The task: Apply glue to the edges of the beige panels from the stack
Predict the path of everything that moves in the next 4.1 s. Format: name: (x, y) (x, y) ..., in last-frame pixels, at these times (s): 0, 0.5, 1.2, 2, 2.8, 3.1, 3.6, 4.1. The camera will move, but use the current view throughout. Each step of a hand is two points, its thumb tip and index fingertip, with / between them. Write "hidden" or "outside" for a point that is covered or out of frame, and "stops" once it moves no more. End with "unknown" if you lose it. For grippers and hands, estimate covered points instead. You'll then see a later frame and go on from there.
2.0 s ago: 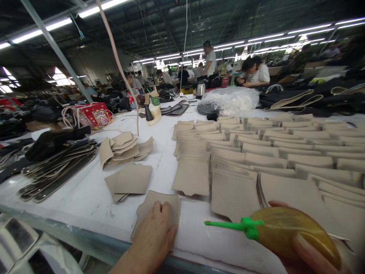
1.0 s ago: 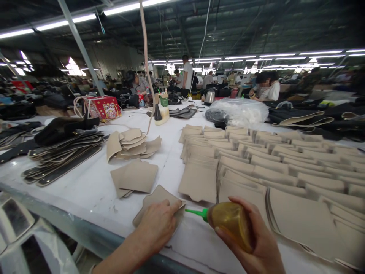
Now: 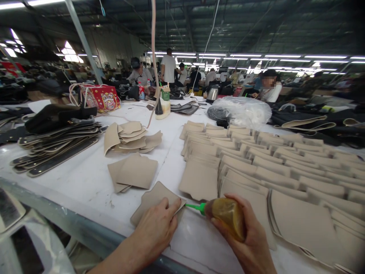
glue bottle with green nozzle: (224, 215) (222, 218) (218, 236) (221, 239) (221, 230) (225, 218) (221, 231) (223, 244)
right hand: (216, 216)/(224, 198) (217, 218)/(224, 200) (214, 235)/(219, 212) (216, 239)/(222, 216) (217, 227)/(224, 206) (219, 219)/(228, 201) (216, 230)/(223, 210) (218, 245)/(223, 222)

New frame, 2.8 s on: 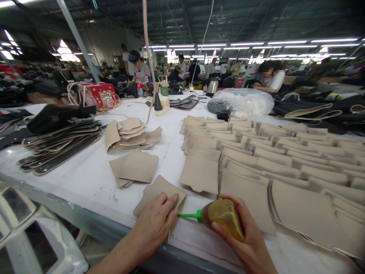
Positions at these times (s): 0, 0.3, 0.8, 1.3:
glue bottle with green nozzle: (221, 218) (225, 206) (220, 219) (222, 231)
right hand: (216, 215)/(223, 196) (219, 207)/(227, 191) (215, 218)/(222, 200) (217, 231)/(222, 211)

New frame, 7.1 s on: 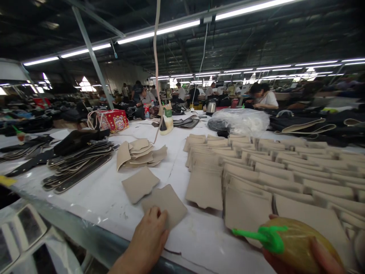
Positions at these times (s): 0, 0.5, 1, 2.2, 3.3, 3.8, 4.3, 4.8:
glue bottle with green nozzle: hidden hidden (237, 214) (207, 198) (206, 204) (204, 222) (207, 216) (206, 220)
beige panel: (164, 207) (164, 204) (159, 209) stops
left hand: (162, 229)/(167, 219) (163, 227)/(168, 217) (165, 219)/(179, 208) (169, 218)/(178, 206) stops

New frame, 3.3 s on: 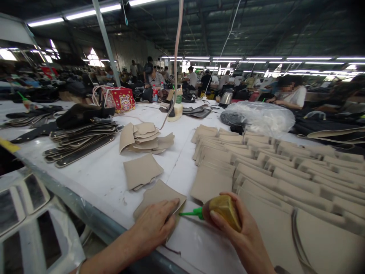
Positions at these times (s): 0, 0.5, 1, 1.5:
glue bottle with green nozzle: (221, 212) (216, 233) (221, 226) (218, 231)
right hand: (214, 212)/(220, 199) (212, 227)/(216, 210) (212, 227)/(220, 209) (213, 227)/(220, 207)

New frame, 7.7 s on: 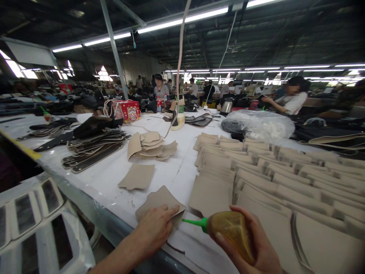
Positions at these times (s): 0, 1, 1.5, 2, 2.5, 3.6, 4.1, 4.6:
glue bottle with green nozzle: (228, 232) (216, 227) (215, 229) (206, 242) (206, 246) (205, 247) (212, 241) (214, 237)
right hand: (221, 228)/(232, 209) (208, 223)/(220, 208) (208, 226)/(220, 212) (201, 236)/(211, 220) (201, 238)/(210, 223) (199, 242)/(209, 225) (204, 236)/(216, 219) (207, 231)/(217, 213)

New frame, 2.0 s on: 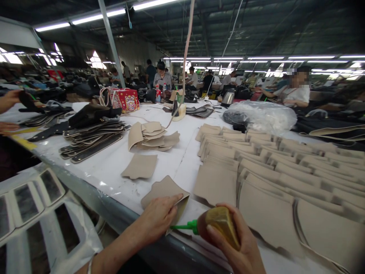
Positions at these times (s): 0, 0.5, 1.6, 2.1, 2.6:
glue bottle with green nozzle: (217, 227) (217, 230) (216, 232) (223, 226) (225, 222)
right hand: (213, 221)/(219, 207) (213, 224)/(219, 210) (211, 228)/(219, 212) (215, 222)/(225, 206) (217, 217)/(227, 200)

